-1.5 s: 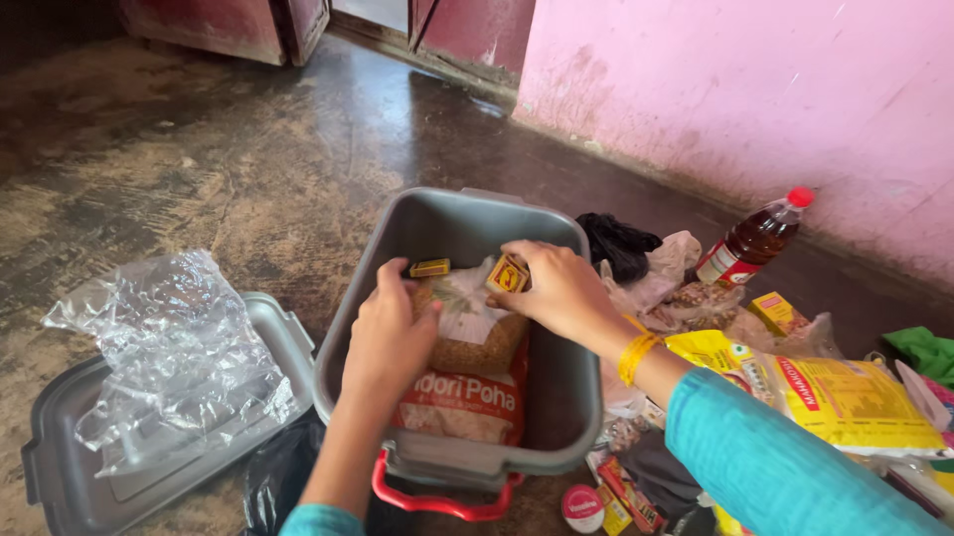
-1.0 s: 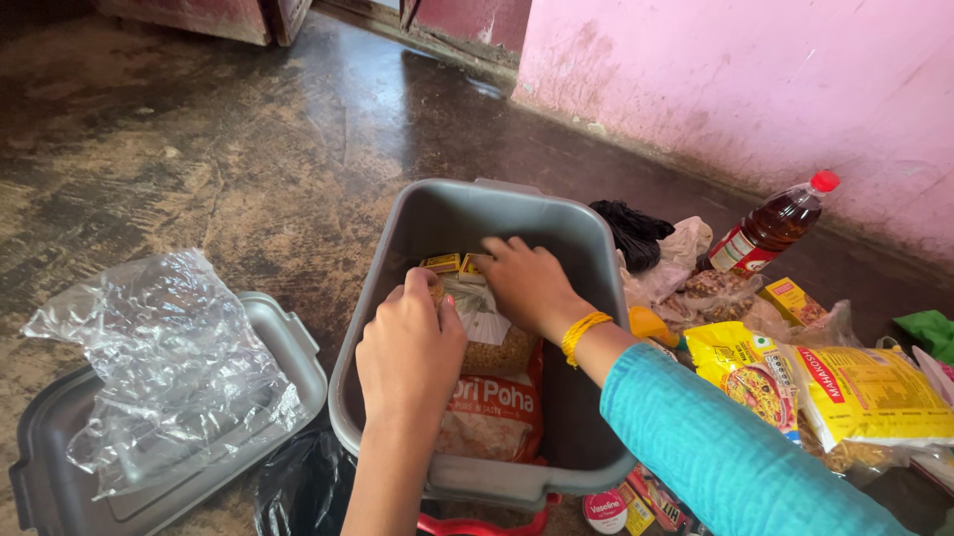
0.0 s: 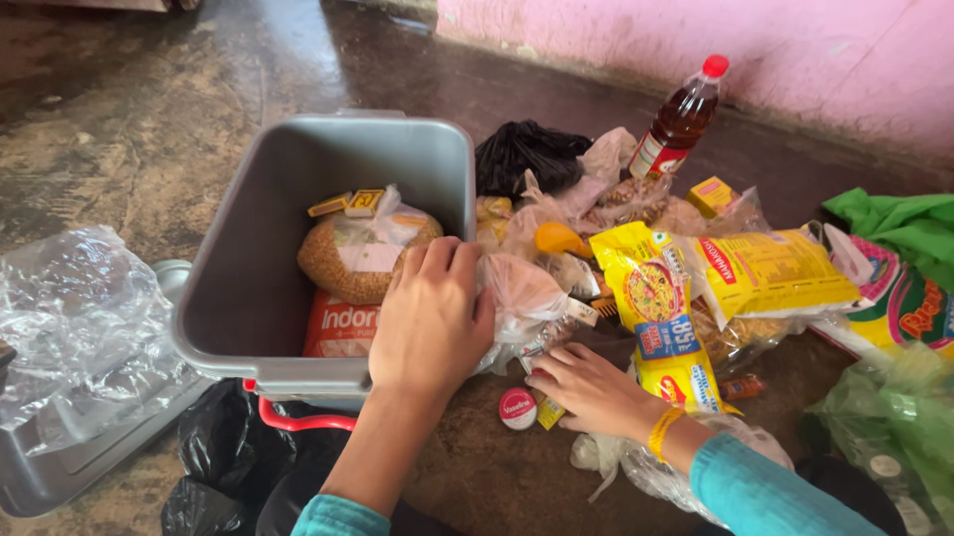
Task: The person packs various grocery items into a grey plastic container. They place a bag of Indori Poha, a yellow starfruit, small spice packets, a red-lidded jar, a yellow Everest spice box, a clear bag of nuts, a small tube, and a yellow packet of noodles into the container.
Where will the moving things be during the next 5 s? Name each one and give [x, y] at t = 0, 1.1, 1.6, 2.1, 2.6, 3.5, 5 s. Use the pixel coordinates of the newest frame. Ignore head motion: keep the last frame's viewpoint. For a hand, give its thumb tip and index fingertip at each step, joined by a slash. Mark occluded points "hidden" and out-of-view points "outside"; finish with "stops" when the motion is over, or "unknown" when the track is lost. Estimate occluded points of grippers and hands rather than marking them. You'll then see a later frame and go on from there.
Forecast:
yellow matchbox: [549, 411] [579, 257] [574, 271] hidden hidden [559, 232] [352, 206]
dark grey cloth: [604, 351] [604, 351] [633, 304] [626, 231] [631, 217] [632, 248] [562, 269]
left hand: [482, 291]/[473, 256] [581, 252]/[598, 235] [569, 260]/[581, 233] [636, 258]/[655, 221] [629, 248]/[628, 206] [556, 236]/[561, 213] [340, 212]/[329, 208]
right hand: [566, 423]/[535, 382] [624, 315]/[658, 238] [656, 301]/[661, 296] [673, 230]/[646, 175] [649, 279]/[656, 213] [640, 277]/[640, 222] [541, 212]/[530, 176]

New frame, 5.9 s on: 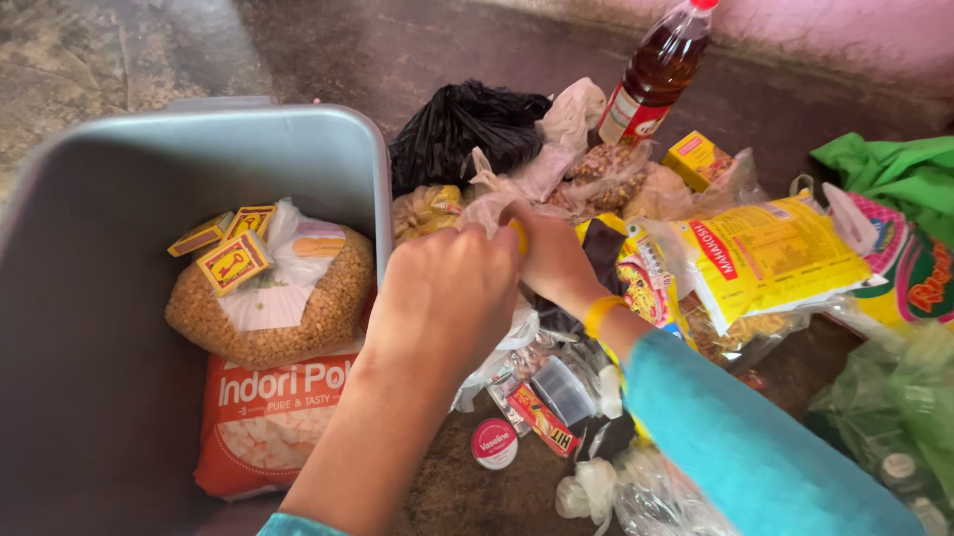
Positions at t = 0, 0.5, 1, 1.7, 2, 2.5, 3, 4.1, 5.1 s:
dark grey cloth: [599, 261] [599, 261] [599, 261] [561, 286] [575, 232] [144, 398] outside [627, 324] [662, 377]
yellow half-moon plastic mould: [516, 235] [436, 224] [169, 361] [265, 288] [292, 281] [380, 355] [249, 334] hidden [92, 494]
red HIT box: [543, 420] [543, 420] [543, 420] [543, 420] [543, 420] [543, 420] [543, 420] [543, 420] [587, 312]
left hand: [495, 265]/[489, 263] [448, 314]/[412, 187] [143, 402]/[159, 326] [283, 338]/[228, 245] [307, 331]/[279, 247] [403, 370]/[370, 280] [285, 352]/[255, 252] [157, 334]/[189, 275] [635, 394]/[619, 300]
right hand: [502, 239]/[503, 219] [507, 145]/[423, 156] [237, 279]/[227, 243] [572, 323]/[561, 283] [619, 238]/[619, 209] [319, 247]/[259, 230] [185, 224]/[126, 190] [652, 313]/[625, 296] [649, 304]/[624, 331]

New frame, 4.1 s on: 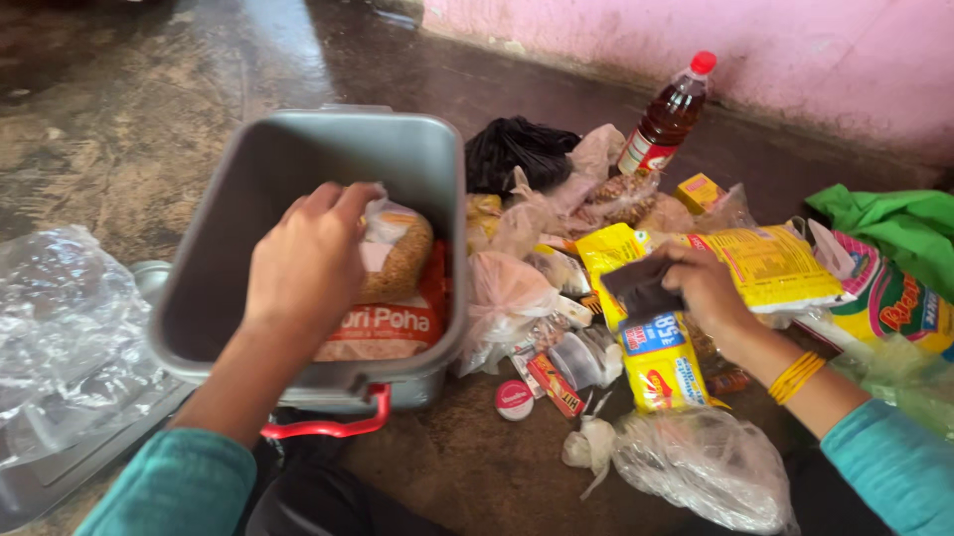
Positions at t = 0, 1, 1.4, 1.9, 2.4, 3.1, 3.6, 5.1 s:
dark grey cloth: [641, 286] [660, 301] [682, 230] [608, 230] [570, 184] [563, 191] [570, 221] [487, 235]
red HIT box: [555, 386] [618, 286] [630, 168] [559, 178] [537, 218] [524, 162] [547, 151] [353, 153]
left hand: [354, 233]/[374, 200] [640, 308]/[632, 244] [636, 195]/[650, 149] [551, 206]/[572, 171] [544, 210]/[548, 169] [527, 202]/[546, 166] [544, 212]/[559, 174] [373, 197]/[356, 124]
right hand: [661, 278]/[641, 267] [654, 255]/[636, 275] [672, 244]/[678, 180] [590, 264]/[602, 181] [573, 224]/[567, 153] [597, 254]/[565, 189] [588, 234]/[556, 150] [493, 113]/[455, 159]

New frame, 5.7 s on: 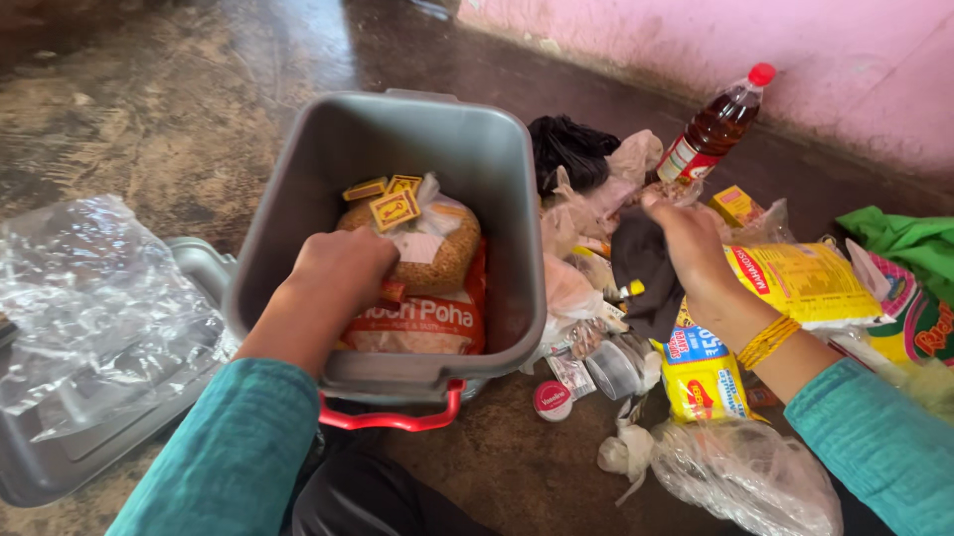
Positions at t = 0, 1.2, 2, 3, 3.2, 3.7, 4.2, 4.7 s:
dark grey cloth: [644, 271] [712, 318] hidden [738, 311] [732, 250] [708, 276] [688, 365] [693, 304]
red HIT box: [383, 293] [347, 307] stops
pink-lidded Vaseline jar: [553, 399] [632, 285] hidden [666, 261] [696, 297] [691, 305] [665, 318] [391, 227]
left hand: [373, 279]/[383, 266] [665, 293]/[647, 268] [687, 242]/[730, 227] [709, 267]/[672, 228] [774, 303]/[731, 213] [725, 318]/[777, 236] [699, 348]/[725, 249] [401, 179]/[405, 194]
right hand: [654, 200]/[646, 228] [662, 335]/[684, 270] [736, 221]/[724, 179] [774, 272]/[757, 247] [768, 277]/[749, 229] [704, 289]/[708, 245] [656, 292]/[644, 299] [656, 234]/[670, 280]

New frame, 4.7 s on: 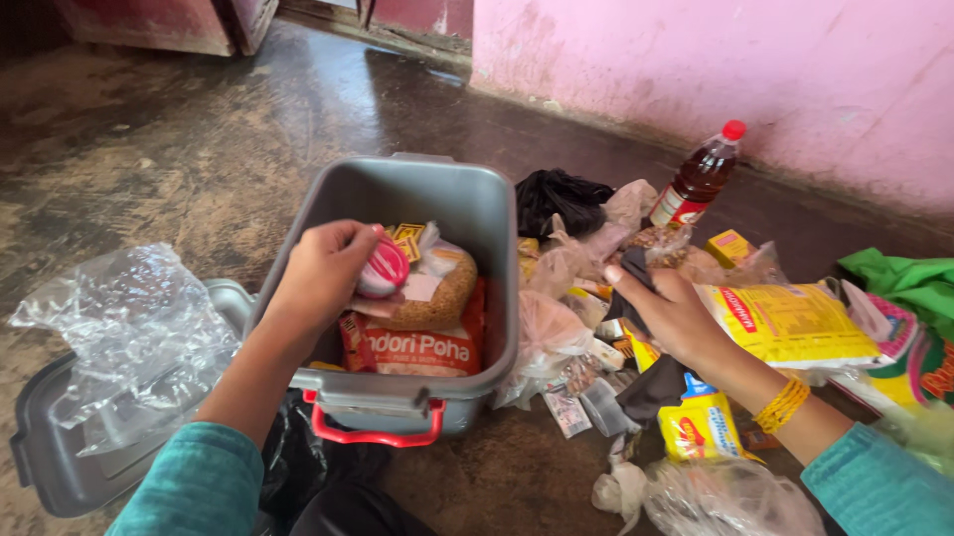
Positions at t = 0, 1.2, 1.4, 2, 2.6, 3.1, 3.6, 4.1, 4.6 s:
dark grey cloth: [647, 335] [473, 205] [472, 205] [509, 250] hidden hidden hidden hidden [623, 444]
pink-lidded Vaseline jar: [382, 268] [424, 327] [467, 335] [464, 354] stops
yellow Everest spice box: [729, 249] [729, 249] [729, 249] [729, 249] [729, 249] [729, 249] [737, 231] [764, 217] [595, 248]
left hand: [387, 229]/[394, 240] [420, 321]/[439, 306] [461, 331]/[477, 317] [448, 315]/[463, 303] [632, 274]/[630, 260] [689, 261]/[690, 256] [670, 269]/[675, 264] [700, 273]/[690, 258] [596, 244]/[590, 236]
right hand: [611, 272]/[628, 314] [474, 172]/[451, 165] [472, 172]/[448, 164] [528, 190]/[520, 179] [647, 377]/[627, 364] [777, 254]/[765, 246] [743, 248]/[768, 232] [753, 256]/[803, 223] [607, 420]/[618, 354]

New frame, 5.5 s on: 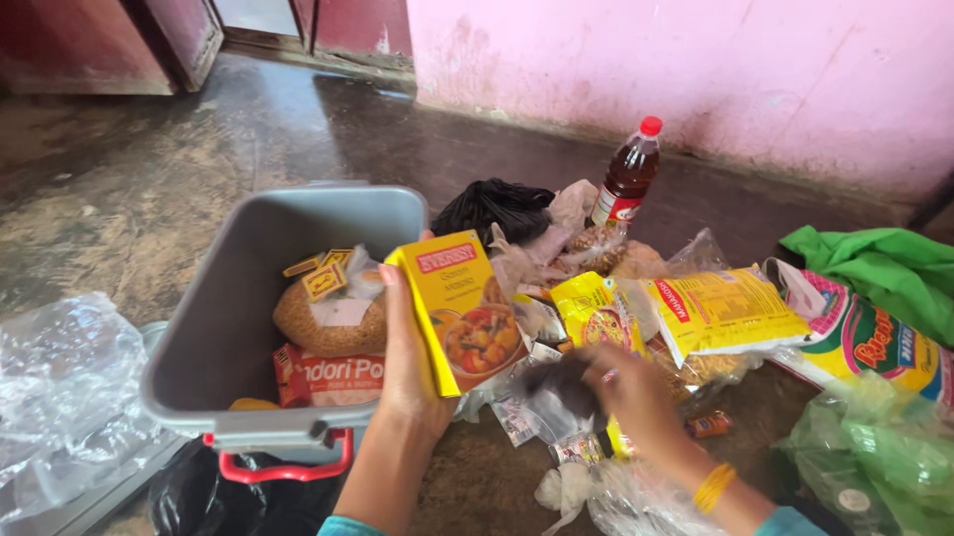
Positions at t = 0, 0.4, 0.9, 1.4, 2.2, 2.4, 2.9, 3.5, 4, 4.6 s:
dark grey cloth: [563, 390] [499, 358] [478, 373] [480, 362] [518, 369] [543, 397] [596, 420] [563, 338] [567, 361] [591, 488]
yellow Everest spice box: [459, 311] [489, 307] [477, 331] [466, 354] [513, 367] [534, 397] [516, 359] [518, 295] [515, 360] [505, 315]
left hand: [387, 268]/[435, 235] [447, 271]/[517, 270] [470, 300]/[505, 279] [418, 312]/[486, 308] [506, 326]/[508, 343] [516, 340]/[514, 350] [476, 319]/[472, 314] [507, 286]/[515, 262] [555, 375]/[562, 330] [448, 269]/[477, 267]
right hand: [585, 373]/[579, 357] [489, 354]/[494, 323] [465, 352]/[459, 281] [467, 421]/[445, 350] [534, 367]/[519, 331] [519, 328]/[511, 274] [607, 404]/[583, 351] [543, 384]/[521, 339] [573, 280]/[546, 249] [608, 314]/[579, 290]

